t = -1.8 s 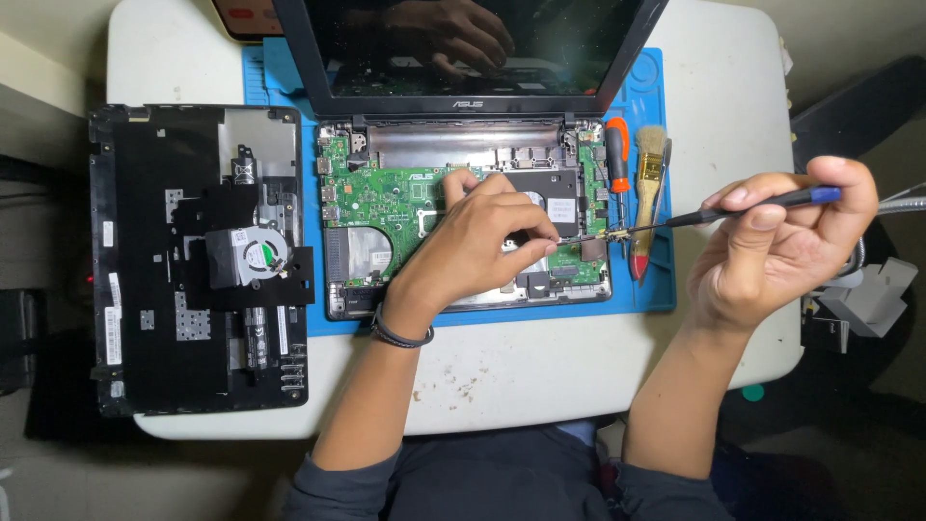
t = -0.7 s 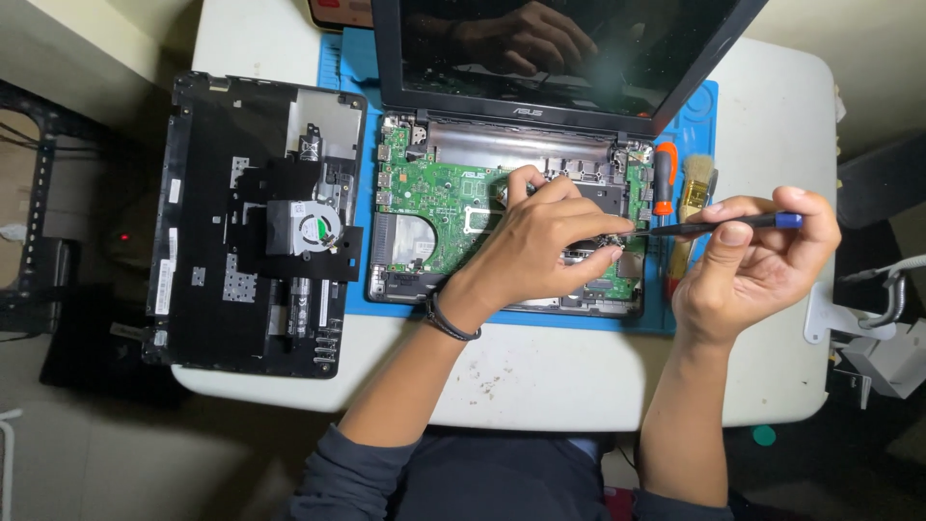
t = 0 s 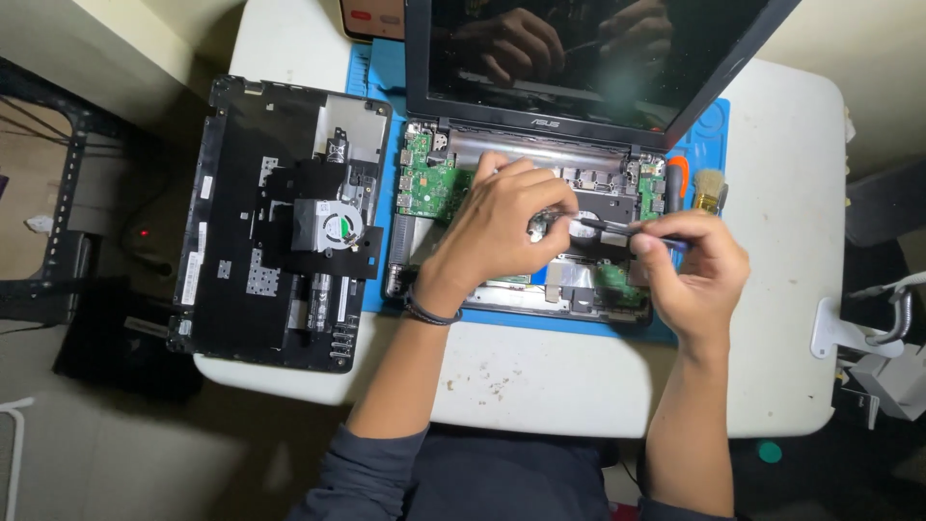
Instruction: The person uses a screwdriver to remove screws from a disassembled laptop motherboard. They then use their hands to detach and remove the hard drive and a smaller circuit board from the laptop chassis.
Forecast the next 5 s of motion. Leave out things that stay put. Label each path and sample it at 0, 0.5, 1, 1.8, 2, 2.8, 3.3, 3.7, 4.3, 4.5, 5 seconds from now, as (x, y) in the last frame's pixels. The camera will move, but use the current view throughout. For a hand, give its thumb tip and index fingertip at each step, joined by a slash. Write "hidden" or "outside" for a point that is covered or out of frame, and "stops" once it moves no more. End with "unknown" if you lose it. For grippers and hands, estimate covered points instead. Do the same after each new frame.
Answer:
black precision screwdriver with blue cap: (613, 227) (564, 220) (548, 185) (527, 167) (532, 166) (533, 167) (533, 165) (539, 165) stops
hard drive: (596, 224) (596, 224) (596, 224) (596, 224) (596, 224) (608, 222) (606, 222) (611, 223) (612, 222) stops
left hand: (569, 220)/(567, 221) (538, 218)/(540, 214) (526, 182)/(536, 184) (513, 182)/(521, 170) (524, 186)/(530, 172) (554, 223)/(556, 224) (559, 223)/(563, 221) (559, 226)/(572, 205) (563, 240)/(576, 195) (565, 239)/(575, 197) (571, 239)/(582, 196)
right hand: (640, 235)/(656, 232) (591, 234)/(583, 220) (616, 207)/(616, 179) (623, 222)/(634, 200) (631, 222)/(638, 200) (626, 221)/(638, 202) (629, 218)/(643, 204) (635, 215)/(646, 205) (647, 234)/(655, 231) (642, 234)/(647, 233) (650, 232)/(648, 236)

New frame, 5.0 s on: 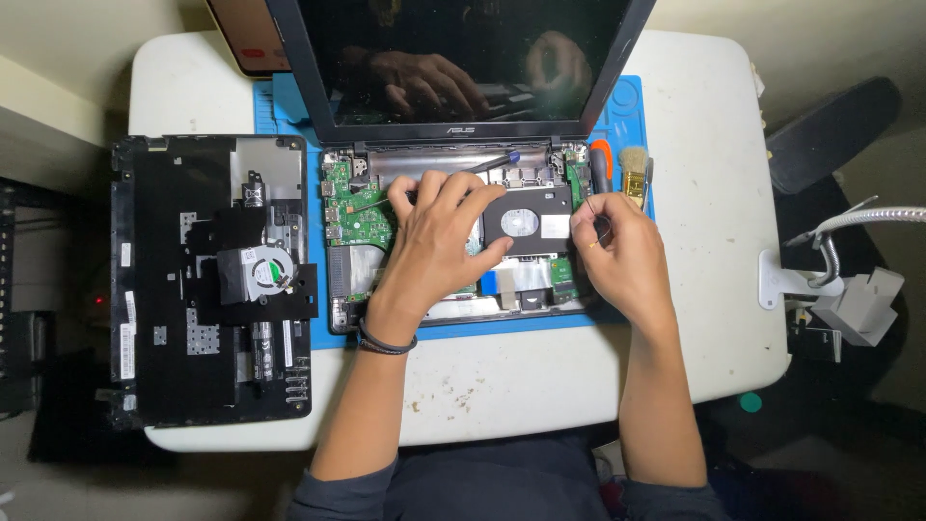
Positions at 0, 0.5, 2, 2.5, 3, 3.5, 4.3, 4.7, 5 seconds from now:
hard drive: (528, 221) (520, 223) (324, 230) (266, 208) (261, 213) (263, 216) (259, 219) (268, 213) (268, 213)
left hand: (502, 241)/(503, 197) (516, 265)/(518, 176) (489, 247)/(475, 186) (497, 194)/(502, 179) (549, 264)/(516, 179) (547, 264)/(524, 174) (546, 263)/(525, 180) (534, 259)/(509, 201) (517, 233)/(489, 218)
right hand: (579, 219)/(579, 224) (574, 214)/(569, 214) (343, 225)/(337, 205) (283, 202)/(277, 188) (285, 221)/(270, 201) (284, 246)/(272, 206) (282, 252)/(272, 216) (247, 293)/(253, 279) (237, 330)/(237, 310)

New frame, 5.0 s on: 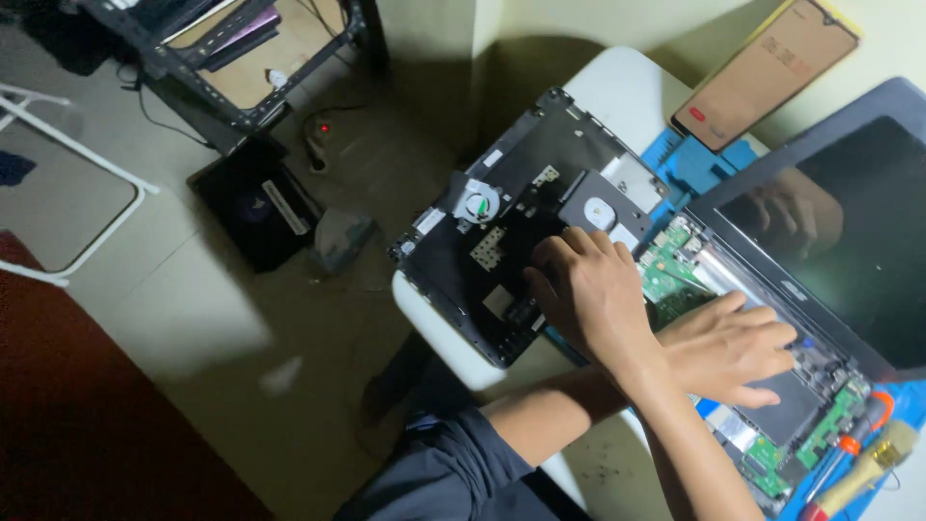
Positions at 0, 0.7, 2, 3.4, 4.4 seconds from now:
black precision screwdriver with blue cap: (774, 327) (770, 330) (801, 334) (775, 322) (771, 329)
laptop cooling fan: (472, 201) (468, 204) (538, 247) (547, 264) (547, 264)
small wireless card: hidden hidden hidden (749, 347) (774, 352)
left hand: (777, 396)/(759, 365) (735, 336)/(714, 337) (783, 345)/(773, 340) (744, 326)/(777, 311) (739, 327)/(773, 324)
right hand: (531, 273)/(541, 260) (477, 244)/(491, 207) (533, 272)/(549, 246) (799, 364)/(801, 368) (777, 362)/(796, 359)

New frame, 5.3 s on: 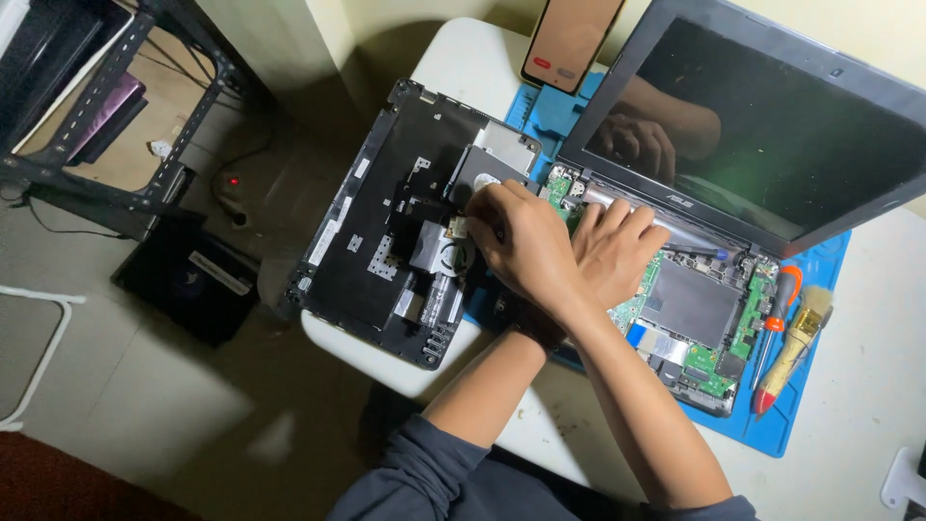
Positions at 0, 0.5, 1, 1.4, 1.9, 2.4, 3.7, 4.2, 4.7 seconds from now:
black precision screwdriver with blue cap: (671, 247) (694, 254) (710, 267) (720, 269) (706, 248) (704, 263) (700, 271) (691, 276) (697, 287)
small green port circuit board: (744, 330) (744, 330) (744, 330) (744, 330) (744, 330) (744, 330) (778, 312) (804, 307) (742, 292)
flat ribbon cable with blue ends: (657, 343) (657, 343) (657, 343) (657, 343) (657, 343) (661, 341) (674, 340) (688, 318) (827, 406)
left hand: (641, 250)/(648, 247) (663, 257)/(679, 259) (672, 252)/(708, 258) (681, 257)/(711, 264) (667, 243)/(695, 242) (671, 253)/(697, 261) (674, 260)/(694, 268) (677, 267)/(694, 272) (694, 255)/(713, 228)
right hand: (475, 226)/(472, 212) (720, 244)/(715, 238) (789, 290)/(776, 278) (816, 303)/(798, 289) (708, 340)/(707, 334) (709, 349)/(694, 340) (699, 338)/(704, 343) (725, 314)/(720, 281) (867, 438)/(810, 378)

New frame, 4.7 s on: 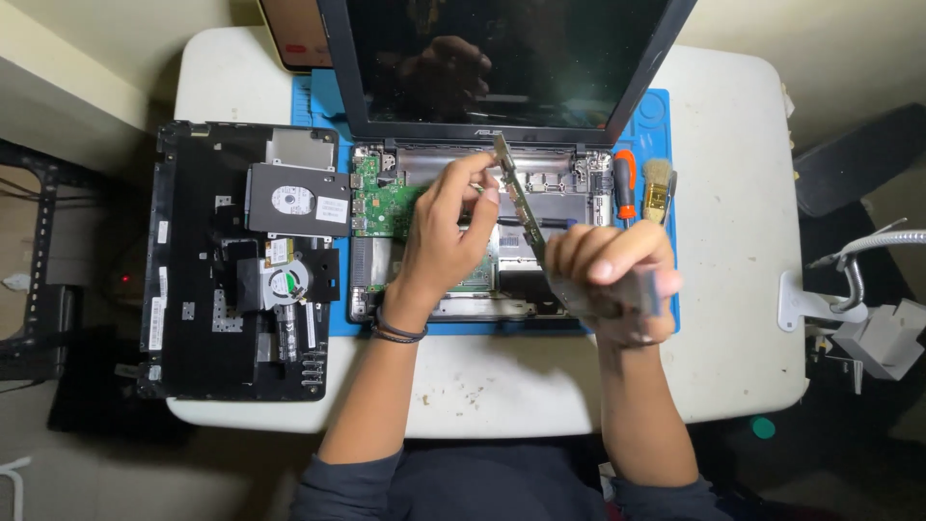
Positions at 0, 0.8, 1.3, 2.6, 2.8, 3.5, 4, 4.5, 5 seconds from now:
black precision screwdriver with blue cap: (506, 221) hidden hidden hidden hidden (505, 258) (503, 257) (439, 204) (419, 200)
small green port circuit board: (527, 214) (462, 192) (453, 182) (453, 186) (455, 187) (461, 193) (464, 192) (529, 188) (510, 180)
flat ribbon cable with blue ends: (629, 294) (578, 203) (526, 178) (533, 226) (528, 235) (511, 239) (514, 238) stops
left hand: (489, 192)/(495, 158) (503, 219)/(465, 153) (490, 206)/(486, 185) (487, 200)/(475, 179) (489, 202)/(477, 180) (497, 207)/(490, 156) (496, 216)/(489, 156) (535, 248)/(538, 206) (510, 220)/(525, 202)
right hand: (649, 317)/(600, 275) (606, 182)/(610, 152) (517, 203)/(527, 194) (535, 203)/(532, 188) (522, 211)/(523, 197) (530, 219)/(531, 211) (546, 214)/(548, 189) (596, 192)/(588, 183) (586, 193)/(584, 184)

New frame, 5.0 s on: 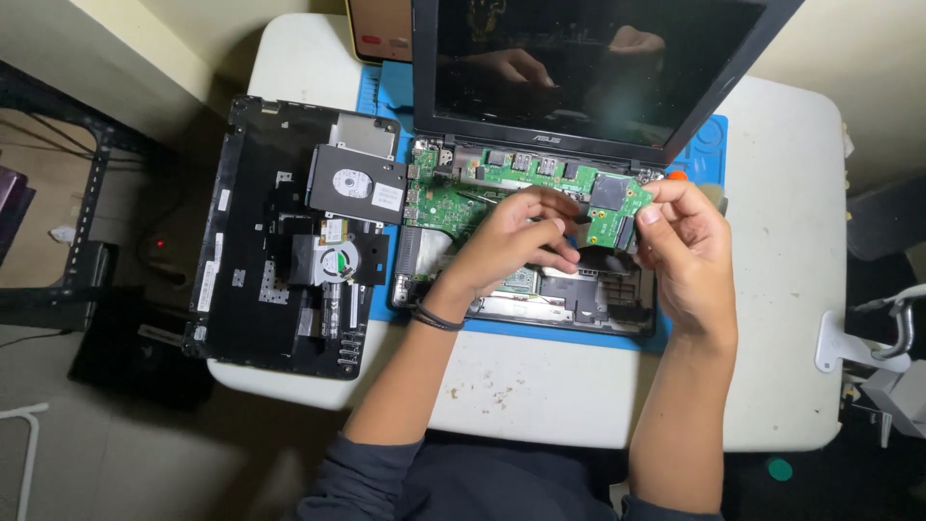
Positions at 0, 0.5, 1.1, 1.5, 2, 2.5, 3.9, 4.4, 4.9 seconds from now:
black precision screwdriver with blue cap: (475, 197) (477, 195) (472, 198) (474, 198) hidden hidden (466, 189) (514, 215) (560, 239)
small green port circuit board: (576, 185) (685, 158) (549, 188) (557, 163) (375, 237) (329, 216) (324, 226) stops
flat ribbon cable with blue ends: (576, 240) (601, 231) hidden hidden hidden (588, 235) (579, 220) (577, 198) (270, 229)
left hand: (563, 226)/(578, 210) (554, 216)/(564, 203) (568, 217)/(573, 203) (539, 221)/(566, 196) (547, 223)/(543, 197) (535, 197)/(542, 181) (535, 180)/(554, 180) (534, 186)/(548, 187) (537, 185)/(555, 179)
right hand: (643, 206)/(641, 198) (740, 201)/(735, 193) (602, 213)/(603, 194) (606, 205)/(609, 195) (392, 185)/(387, 189) (342, 164)/(342, 162) (577, 232)/(564, 206) (587, 203)/(574, 202) (305, 236)/(286, 236)

